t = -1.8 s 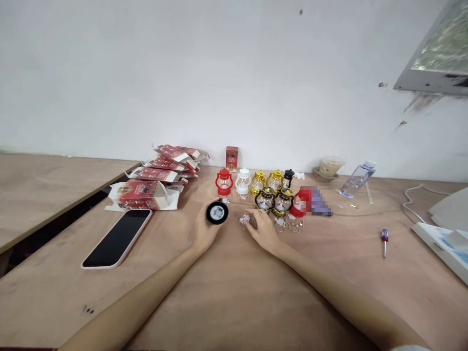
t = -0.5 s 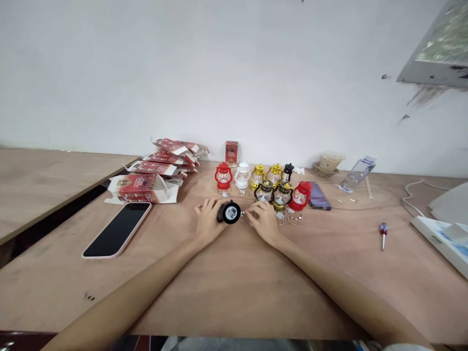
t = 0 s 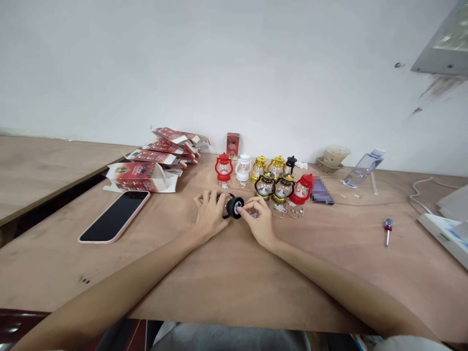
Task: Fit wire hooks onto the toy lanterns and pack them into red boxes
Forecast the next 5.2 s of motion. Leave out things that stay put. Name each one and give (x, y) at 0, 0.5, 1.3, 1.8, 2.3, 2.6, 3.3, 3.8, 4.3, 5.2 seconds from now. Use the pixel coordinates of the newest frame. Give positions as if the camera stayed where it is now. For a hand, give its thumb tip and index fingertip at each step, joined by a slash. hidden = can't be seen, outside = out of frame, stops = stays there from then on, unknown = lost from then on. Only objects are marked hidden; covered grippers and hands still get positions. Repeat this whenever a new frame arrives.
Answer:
right hand: (239, 208)/(241, 211) (239, 209)/(240, 216) (259, 217)/(254, 216) (254, 229)/(255, 233) (231, 216)/(229, 215) (231, 216)/(231, 216) (248, 202)/(245, 202) (245, 195)/(245, 199) (236, 201)/(239, 198) (236, 209)/(229, 208)

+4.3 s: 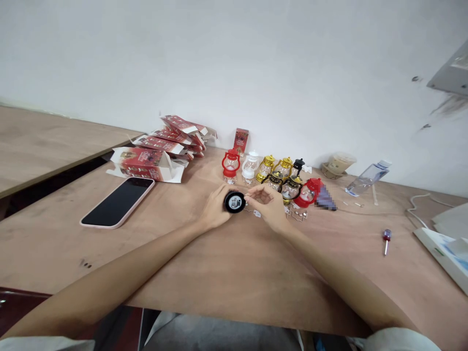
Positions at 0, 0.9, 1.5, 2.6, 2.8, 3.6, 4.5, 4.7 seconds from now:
right hand: (246, 198)/(248, 195) (245, 206)/(239, 205) (248, 203)/(244, 206) (238, 201)/(234, 202) (236, 199)/(240, 191) (258, 209)/(255, 207) (258, 222)/(251, 223) (259, 220)/(252, 221)

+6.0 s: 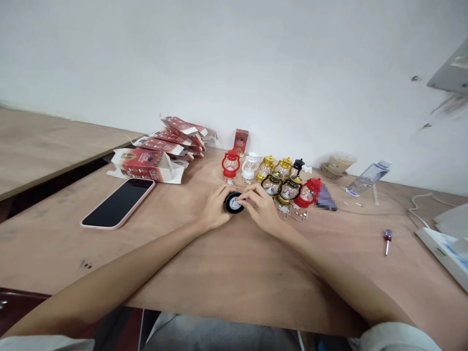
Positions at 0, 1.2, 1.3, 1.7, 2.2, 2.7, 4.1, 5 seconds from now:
black toy lantern: (233, 202) (233, 204) (234, 205) (234, 205) (233, 205) (225, 193) (228, 196) (229, 197)
small white battery cover: (235, 203) (235, 205) (236, 206) (236, 206) (236, 206) (228, 194) (231, 197) (232, 198)
left hand: (233, 207)/(240, 194) (233, 208)/(240, 196) (234, 209)/(240, 197) (234, 207)/(240, 196) (233, 208)/(240, 197) (220, 200)/(230, 186) (218, 203)/(232, 190) (220, 202)/(232, 189)
right hand: (241, 200)/(238, 201) (237, 202)/(241, 204) (236, 203)/(241, 200) (236, 205)/(238, 198) (238, 206)/(240, 201) (250, 198)/(248, 194) (247, 207)/(243, 206) (247, 208)/(244, 206)

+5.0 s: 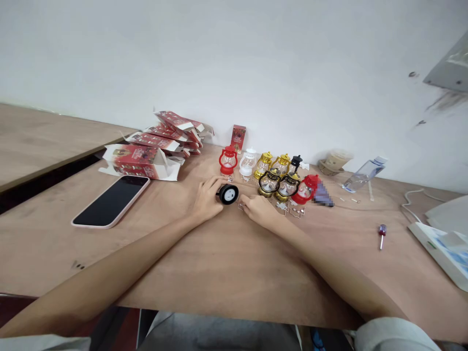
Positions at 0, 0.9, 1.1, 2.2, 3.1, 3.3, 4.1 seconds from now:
left hand: (218, 200)/(230, 186) (221, 197)/(232, 185) (223, 198)/(233, 185) (226, 201)/(236, 182) stops
right hand: (245, 205)/(242, 203) (242, 202)/(237, 202) (244, 200)/(238, 200) (247, 200)/(240, 194) (249, 199)/(247, 186) (249, 199)/(246, 192) (250, 198)/(244, 194)

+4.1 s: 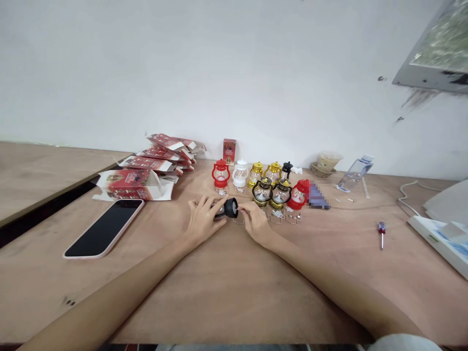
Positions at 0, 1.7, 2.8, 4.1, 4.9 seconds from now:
black toy lantern: (225, 208) (217, 200) (212, 192) (225, 201) (228, 205)
left hand: (221, 215)/(228, 197) (214, 199)/(209, 193) (212, 197)/(204, 196) (219, 201)/(217, 205) (218, 203)/(220, 207)
right hand: (244, 211)/(237, 208) (235, 215)/(237, 196) (240, 231)/(234, 232) (250, 189)/(252, 190) (249, 195)/(245, 193)

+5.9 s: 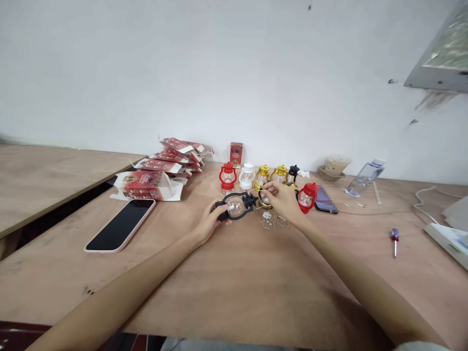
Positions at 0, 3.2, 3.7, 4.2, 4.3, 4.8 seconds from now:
black toy lantern: (235, 206) (248, 195) stops
red cardboard box: (148, 185) (229, 211) (228, 207) (227, 207) stops
left hand: (228, 205)/(226, 206) (221, 222)/(221, 215) unknown
right hand: (263, 191)/(259, 190) (247, 221)/(240, 213) (246, 215)/(242, 211) (255, 210)/(246, 217) stops

